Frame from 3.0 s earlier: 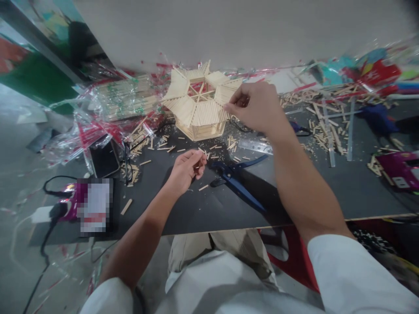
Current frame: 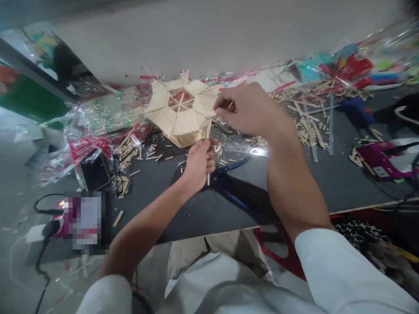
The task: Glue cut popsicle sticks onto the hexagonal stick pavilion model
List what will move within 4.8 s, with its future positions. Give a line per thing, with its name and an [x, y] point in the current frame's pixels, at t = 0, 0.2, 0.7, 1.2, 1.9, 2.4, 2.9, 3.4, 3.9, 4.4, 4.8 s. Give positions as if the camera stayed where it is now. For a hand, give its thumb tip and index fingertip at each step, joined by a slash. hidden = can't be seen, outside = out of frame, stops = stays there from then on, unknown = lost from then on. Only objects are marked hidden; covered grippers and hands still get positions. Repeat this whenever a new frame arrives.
blue hand cutter: [226, 179] [226, 179] [226, 179] [226, 179] [226, 179] [226, 179] [226, 179] [226, 179] [221, 180] [227, 175] [215, 174]
long thin wooden stick: [209, 160] [220, 147] [218, 147] [218, 151] [218, 149] [217, 150] [218, 149] [214, 151] [194, 164] stops
left hand: [211, 141]/[216, 146] [219, 135]/[220, 132] [216, 138]/[216, 134] [215, 132]/[215, 133] [214, 127]/[214, 133] [214, 127]/[214, 133] [214, 126]/[212, 134] [217, 140]/[214, 153] [192, 165]/[192, 178] [193, 166]/[193, 177] [192, 166]/[197, 174]
right hand: [219, 113]/[214, 116] [218, 114]/[212, 116] [213, 117]/[210, 119] [213, 118]/[211, 119] [208, 118]/[209, 118] [207, 118]/[208, 117] [209, 119]/[209, 118] [241, 113]/[244, 114] [225, 197]/[222, 166] [232, 186]/[230, 170] [221, 188]/[216, 181]

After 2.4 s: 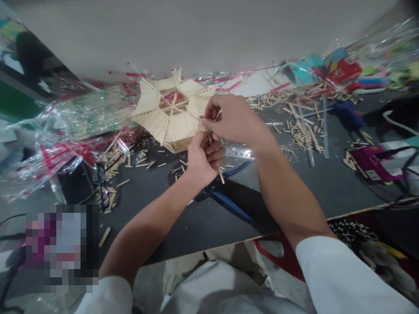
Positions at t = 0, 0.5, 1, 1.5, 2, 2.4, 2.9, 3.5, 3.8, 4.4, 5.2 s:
blue hand cutter: [224, 188] [224, 188] [224, 188] [219, 188] [226, 184] [213, 186] [207, 185] [200, 187] [201, 185] [200, 184] [200, 182]
long thin wooden stick: [215, 158] [216, 157] [212, 161] [189, 177] [190, 177] [187, 175] [183, 174] [181, 169] hidden hidden hidden
left hand: [211, 133]/[212, 141] [212, 132]/[209, 142] [216, 148]/[213, 163] [188, 176]/[189, 190] [189, 177]/[189, 188] [187, 175]/[194, 183] [186, 173]/[186, 185] [187, 169]/[191, 161] [186, 172]/[188, 156] [185, 171]/[187, 160] [187, 169]/[187, 161]
right hand: [203, 123]/[204, 122] [206, 124]/[206, 124] [246, 122]/[248, 122] [224, 207]/[220, 173] [231, 196]/[228, 178] [221, 201]/[215, 191] [212, 200]/[209, 193] [204, 198]/[203, 196] [205, 196]/[203, 195] [207, 195]/[204, 194] [204, 191]/[216, 199]

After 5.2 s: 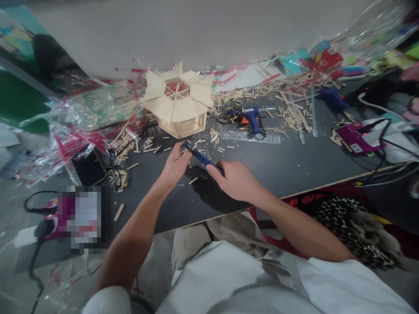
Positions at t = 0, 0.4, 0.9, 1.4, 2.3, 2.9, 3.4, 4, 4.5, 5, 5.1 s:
blue hand cutter: [203, 160] [206, 163] [212, 183] [212, 182] [210, 179] [213, 175] [218, 170] stops
blue glue gun with orange trigger: [250, 118] [250, 118] [250, 118] [250, 118] [250, 118] [250, 118] [250, 118] [250, 118] [249, 116] [264, 90] [270, 67]
left hand: [190, 149]/[190, 144] [194, 162]/[190, 139] [195, 185]/[201, 172] [196, 186]/[201, 172] [194, 183]/[200, 171] [193, 172]/[198, 165] [194, 171]/[194, 165] [207, 179]/[207, 179] [200, 179]/[206, 180] [188, 114]/[195, 106] [176, 109]/[181, 105]
right hand: [207, 166]/[218, 176] [211, 170]/[225, 184] [212, 186]/[229, 196] [212, 185]/[229, 196] [213, 184]/[227, 194] [214, 181]/[227, 180] [219, 177]/[233, 172] [223, 175]/[236, 155] [243, 125]/[253, 118] [251, 109]/[263, 93] [249, 97]/[266, 81]

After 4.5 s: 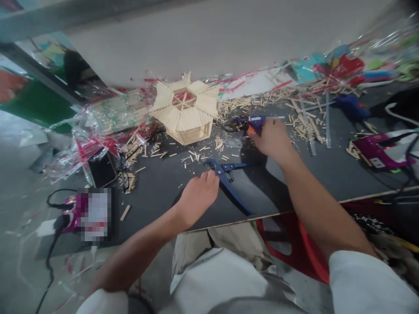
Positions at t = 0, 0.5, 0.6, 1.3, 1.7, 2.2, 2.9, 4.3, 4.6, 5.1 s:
blue glue gun with orange trigger: [257, 125] [272, 99] [278, 78] [239, 68] [233, 78] [231, 80] [231, 77] [268, 127] hidden hidden
left hand: [203, 186]/[209, 187] [192, 125]/[200, 117] [181, 120]/[187, 116] [143, 115]/[148, 119] [159, 119]/[164, 114] [171, 120]/[176, 118] [175, 121]/[176, 120] [191, 128]/[192, 128] [199, 109]/[201, 102] [205, 112]/[207, 99]
right hand: [250, 133]/[261, 126] [258, 118]/[272, 102] [256, 107]/[275, 91] [245, 91]/[246, 80] [246, 94]/[241, 86] [244, 94]/[241, 89] [242, 91]/[239, 83] [257, 108]/[259, 103] [190, 108]/[199, 102] [189, 107]/[203, 94]

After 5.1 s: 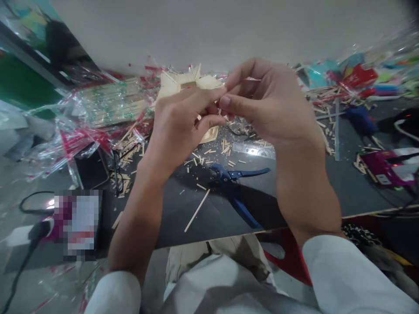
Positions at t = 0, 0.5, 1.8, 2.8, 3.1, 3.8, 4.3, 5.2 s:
short cut wooden stick piece: [218, 105] [218, 114] [217, 120] [223, 120] [223, 120] [223, 121] [224, 121] [227, 118]
left hand: [224, 114]/[228, 98] [219, 120]/[220, 118] [227, 131]/[214, 140] [205, 124]/[205, 127] [207, 127]/[207, 130] [208, 130]/[207, 132] [206, 130]/[205, 131] [211, 134]/[210, 136]
right hand: [214, 109]/[228, 92] [212, 124]/[227, 107] [210, 133]/[214, 123] [227, 123]/[222, 124] [229, 121]/[221, 123] [230, 121]/[225, 127] [230, 121]/[227, 126] [231, 121]/[221, 119]

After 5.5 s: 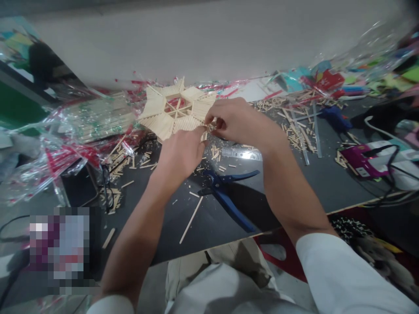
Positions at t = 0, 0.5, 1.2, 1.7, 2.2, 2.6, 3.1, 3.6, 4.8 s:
long thin wooden stick: [191, 220] [191, 220] [191, 220] [191, 220] [200, 210] [199, 199] [214, 169] stops
left hand: [203, 142]/[205, 131] [208, 147]/[207, 129] [199, 149]/[198, 149] [188, 203]/[187, 202] [199, 212]/[195, 215] [198, 198]/[200, 197] [211, 147]/[217, 152] [210, 148]/[216, 150] [210, 147]/[217, 149]
right hand: [218, 129]/[208, 129] [217, 127]/[208, 129] [219, 128]/[209, 130] [223, 130]/[216, 127] [226, 137]/[220, 135] [219, 135]/[207, 129] [218, 135]/[211, 138] [212, 138]/[210, 136] [210, 131]/[208, 132]

